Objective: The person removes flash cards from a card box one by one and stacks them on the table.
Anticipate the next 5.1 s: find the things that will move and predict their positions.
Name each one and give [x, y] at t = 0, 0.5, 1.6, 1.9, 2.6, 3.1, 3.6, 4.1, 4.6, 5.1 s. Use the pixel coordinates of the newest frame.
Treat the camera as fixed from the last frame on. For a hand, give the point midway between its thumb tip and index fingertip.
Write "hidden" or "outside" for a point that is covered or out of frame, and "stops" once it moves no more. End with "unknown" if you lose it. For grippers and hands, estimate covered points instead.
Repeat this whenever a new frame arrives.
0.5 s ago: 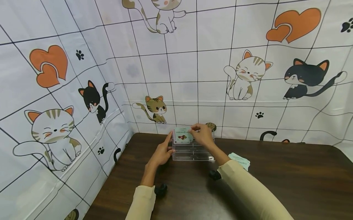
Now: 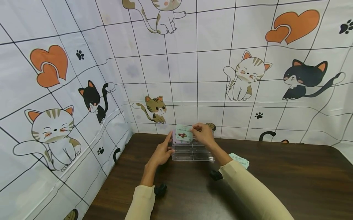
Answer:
mint green flash card with red fruit picture: [184, 134] [186, 132] [207, 137] [214, 139] [225, 145] [231, 152] [238, 157] [241, 163] [243, 164] [240, 166]
right hand: [193, 129] [195, 128] [216, 130] [222, 132] [232, 139] [238, 145] [245, 150] [247, 154] stops

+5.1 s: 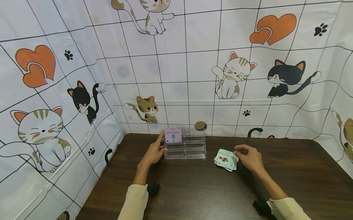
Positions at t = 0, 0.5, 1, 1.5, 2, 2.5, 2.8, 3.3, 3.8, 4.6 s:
right hand: [236, 151] [232, 149] [226, 145] [220, 138] [213, 138] [208, 137] [204, 137] [198, 136] [193, 135] [187, 131]

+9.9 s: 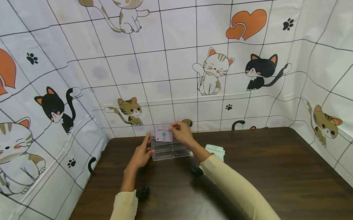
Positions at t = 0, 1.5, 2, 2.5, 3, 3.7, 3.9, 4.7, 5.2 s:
pink flash card with teal picture: [163, 133] [184, 142] [192, 145] [197, 147] [201, 149] [208, 150] [210, 151] [213, 152] [214, 153]
right hand: [171, 128] [191, 135] [199, 138] [204, 141] [208, 142] [216, 143] [217, 143] [220, 145] [222, 147]

